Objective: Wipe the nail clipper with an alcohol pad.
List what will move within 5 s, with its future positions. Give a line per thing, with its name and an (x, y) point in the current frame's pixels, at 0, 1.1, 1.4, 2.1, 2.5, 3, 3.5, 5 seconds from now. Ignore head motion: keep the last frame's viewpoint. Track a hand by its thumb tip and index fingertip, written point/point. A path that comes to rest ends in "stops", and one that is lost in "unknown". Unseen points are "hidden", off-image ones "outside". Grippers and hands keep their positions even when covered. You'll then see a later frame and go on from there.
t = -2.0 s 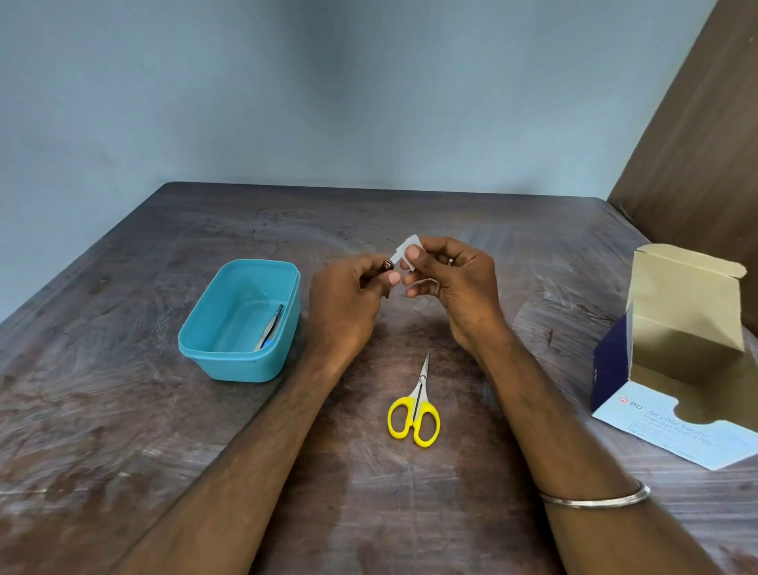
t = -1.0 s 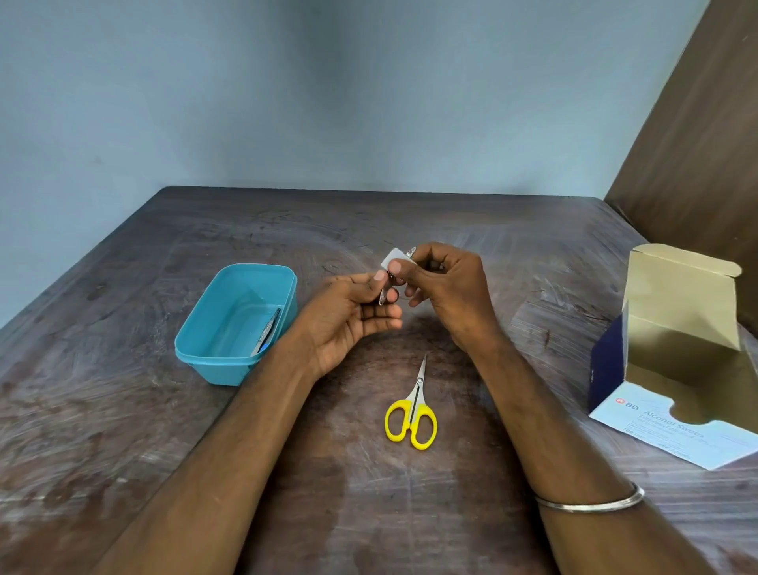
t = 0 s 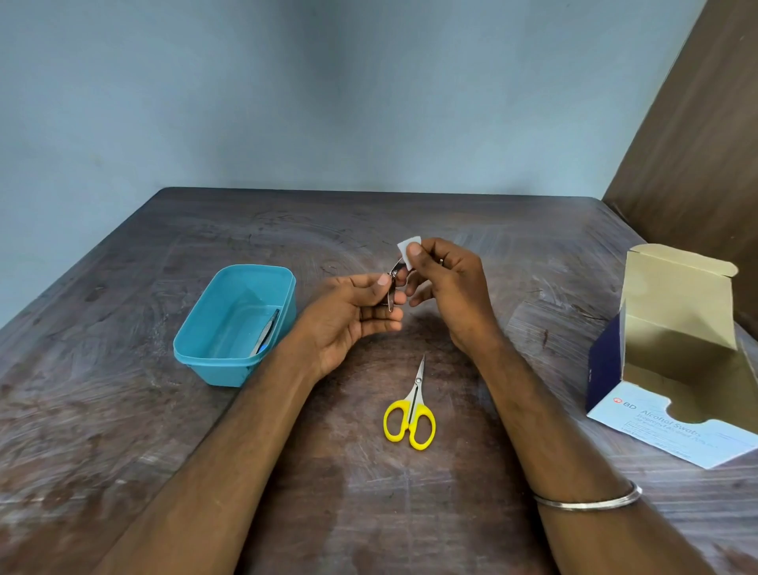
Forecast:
silver nail clipper: (393, 283) (385, 269) (384, 273) (375, 276) (380, 268) (382, 273) (381, 273) (374, 263)
white alcohol pad: (410, 250) (401, 259) (395, 264) (388, 271) (385, 279) (385, 284) (388, 282) (387, 277)
left hand: (388, 280)/(403, 283) (381, 276)/(382, 252) (383, 275)/(384, 253) (365, 269)/(364, 253) (373, 278)/(377, 260) (378, 257)/(381, 263) (376, 257)/(379, 262) (366, 261)/(375, 254)
right hand: (413, 246)/(402, 258) (404, 254)/(400, 260) (399, 259)/(401, 263) (391, 269)/(391, 266) (384, 276)/(388, 275) (383, 279)/(386, 273) (384, 281)/(386, 271) (388, 274)/(387, 268)

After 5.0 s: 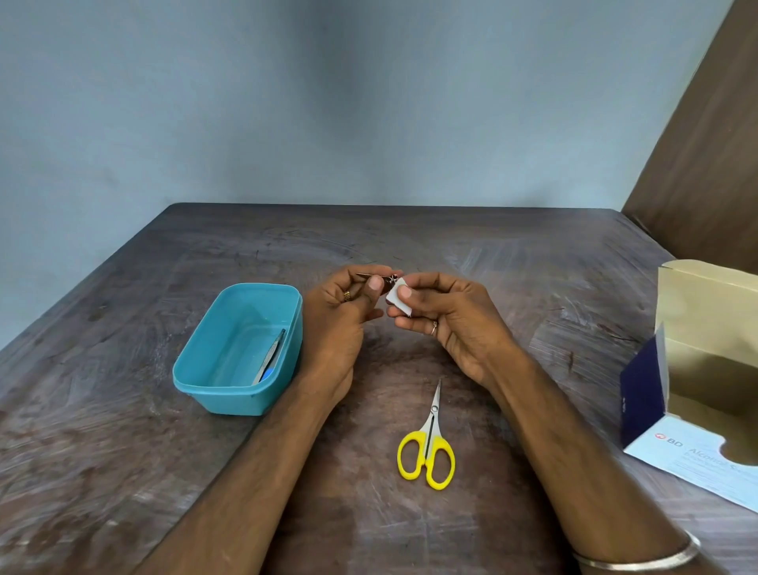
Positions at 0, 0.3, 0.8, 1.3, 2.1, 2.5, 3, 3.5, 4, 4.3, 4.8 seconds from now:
silver nail clipper: (386, 281) (388, 280) (386, 279) (384, 276) (386, 291) (398, 296) (393, 293) (393, 294) (394, 291) stops
white alcohol pad: (399, 296) (397, 289) (398, 291) (400, 291) (413, 281) (413, 283) (409, 285) (408, 286) (407, 286) (405, 286) (409, 275)
left hand: (377, 279)/(387, 272) (378, 280)/(388, 272) (379, 281)/(389, 273) (389, 288)/(392, 272) (384, 286)/(350, 262) (401, 304)/(382, 272) (399, 299)/(399, 288) (398, 299)/(398, 286) (399, 293)/(397, 281) stops
right hand: (400, 293)/(399, 287) (402, 287)/(401, 287) (401, 290)/(402, 287) (400, 292)/(403, 288) (414, 278)/(414, 272) (415, 281)/(414, 272) (410, 285)/(408, 276) (409, 285)/(405, 277) (407, 286)/(403, 276) (406, 286)/(400, 278) (415, 275)/(414, 259)

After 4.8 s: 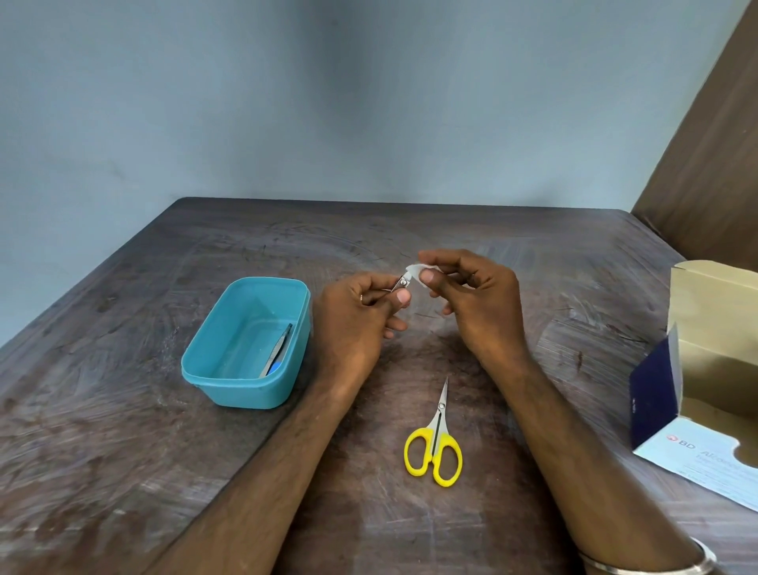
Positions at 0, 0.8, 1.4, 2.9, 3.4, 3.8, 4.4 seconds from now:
silver nail clipper: (402, 282) (401, 284) (395, 279) (390, 271) (389, 275) (399, 277) (402, 280)
white alcohol pad: (418, 272) (416, 281) (414, 277) (409, 293) (411, 294) (412, 288) (416, 287)
left hand: (402, 289)/(402, 279) (397, 288)/(401, 284) (398, 288)/(397, 276) (397, 273)/(394, 279) (386, 274)/(388, 277) (392, 280)/(399, 264) (395, 279)/(402, 258)
right hand: (424, 271)/(423, 255) (409, 284)/(408, 276) (413, 279)/(412, 272) (404, 299)/(400, 283) (409, 298)/(405, 293) stops

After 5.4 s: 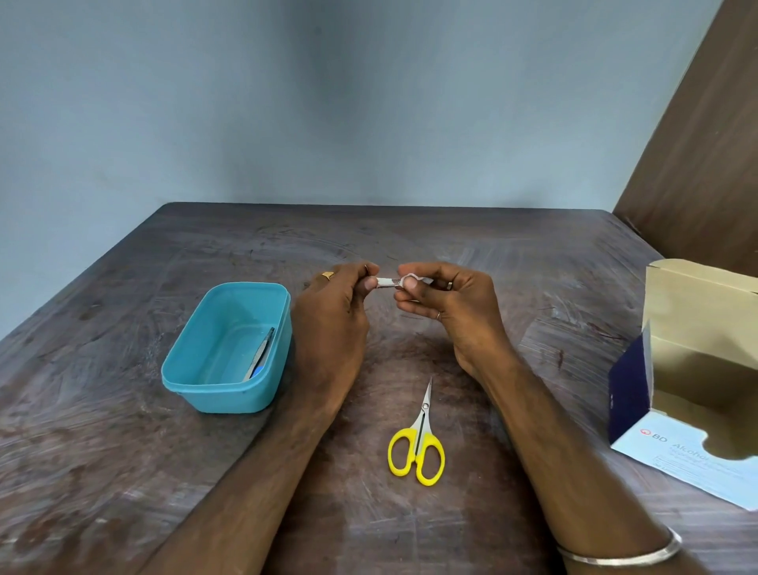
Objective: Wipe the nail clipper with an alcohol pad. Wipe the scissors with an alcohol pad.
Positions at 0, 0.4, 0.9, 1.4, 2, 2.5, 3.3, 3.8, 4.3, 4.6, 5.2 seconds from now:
silver nail clipper: (387, 282) (388, 280) (384, 281) (382, 282) (257, 252) (240, 364) (249, 354) stops
white alcohol pad: (412, 279) (410, 271) (394, 272) (405, 265) (417, 267) (416, 268) (420, 264) (424, 264) (409, 282) (404, 286) (415, 282)
yellow-handled scissors: (419, 437) (419, 437) (419, 437) (419, 437) (419, 437) (419, 437) (419, 438) (409, 409) (386, 284) (388, 278) (385, 277)
left hand: (374, 276)/(372, 264) (369, 287)/(374, 279) (371, 290)/(379, 267) (388, 285)/(385, 267) (260, 272)/(249, 286) (246, 335)/(235, 341) (410, 435)/(388, 421) (395, 399)/(395, 400) (366, 276)/(369, 276) (371, 276)/(368, 259) (377, 266)/(377, 267)
right hand: (409, 284)/(404, 271) (409, 274)/(405, 261) (398, 273)/(391, 255) (407, 267)/(403, 257) (418, 267)/(413, 257) (418, 267)/(414, 257) (420, 266)/(421, 261) (424, 263)/(424, 256) (405, 281)/(400, 280) (397, 287)/(396, 283) (409, 283)/(407, 274)

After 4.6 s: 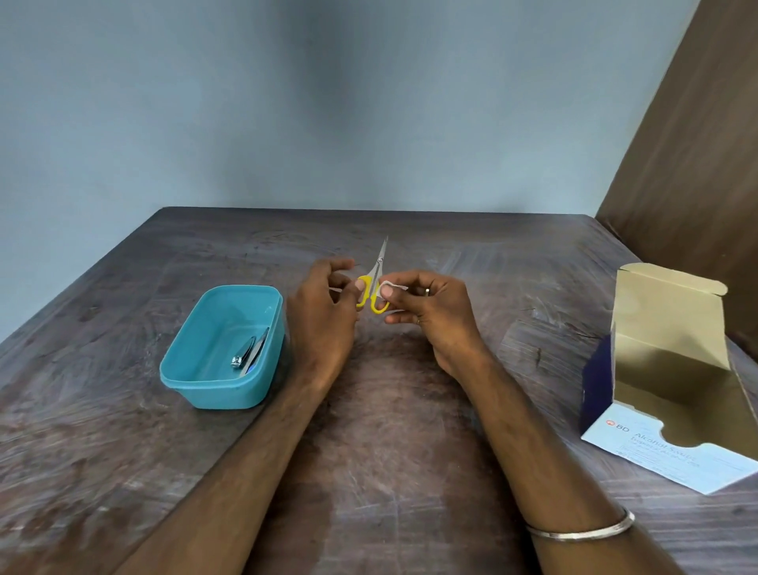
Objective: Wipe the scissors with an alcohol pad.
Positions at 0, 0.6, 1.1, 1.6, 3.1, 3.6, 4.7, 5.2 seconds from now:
white alcohol pad: (390, 288) (400, 284) (387, 285) (383, 286) (387, 284) (398, 284) (391, 277) (405, 272)
yellow-handled scissors: (374, 281) (372, 280) (375, 299) (386, 312) (381, 310) (383, 310) (360, 298) (360, 297)
left hand: (359, 279)/(355, 263) (364, 270)/(364, 270) (367, 286)/(375, 303) (378, 296)/(381, 313) (373, 295)/(381, 309) (379, 305)/(382, 275) (373, 294)/(369, 286) (369, 292)/(363, 283)
right hand: (383, 290)/(382, 285) (394, 285)/(392, 277) (390, 284)/(393, 273) (382, 288)/(390, 280) (391, 281)/(383, 289) (399, 281)/(394, 291) (390, 279)/(384, 282) (403, 270)/(397, 270)

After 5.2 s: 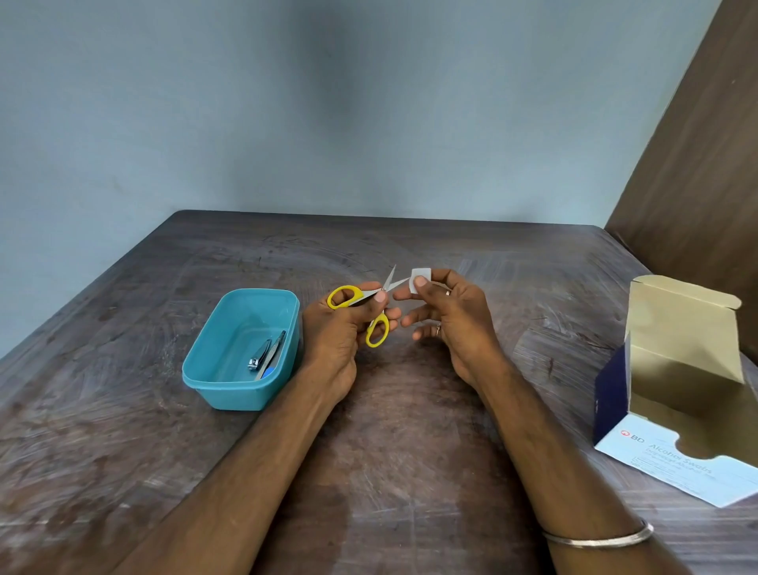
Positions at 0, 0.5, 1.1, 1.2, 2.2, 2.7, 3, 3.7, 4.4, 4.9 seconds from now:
white alcohol pad: (420, 279) (402, 291) (406, 292) (414, 291) (415, 295) (416, 292) (422, 279) (390, 312) stops
yellow-handled scissors: (375, 302) (376, 305) (377, 307) (377, 307) (375, 304) (379, 305) (382, 310) stops
left hand: (386, 298)/(380, 289) (386, 302)/(382, 292) (389, 305)/(383, 296) (388, 306)/(383, 296) (389, 306)/(372, 288) (369, 282)/(371, 277) stops
right hand: (419, 277)/(413, 277) (400, 292)/(393, 293) (399, 293)/(399, 294) (400, 293)/(405, 293) (400, 302)/(405, 304) (407, 293)/(407, 301) (426, 278)/(425, 272) (397, 301)/(394, 307) (386, 307)/(385, 309) (384, 305)/(384, 309)

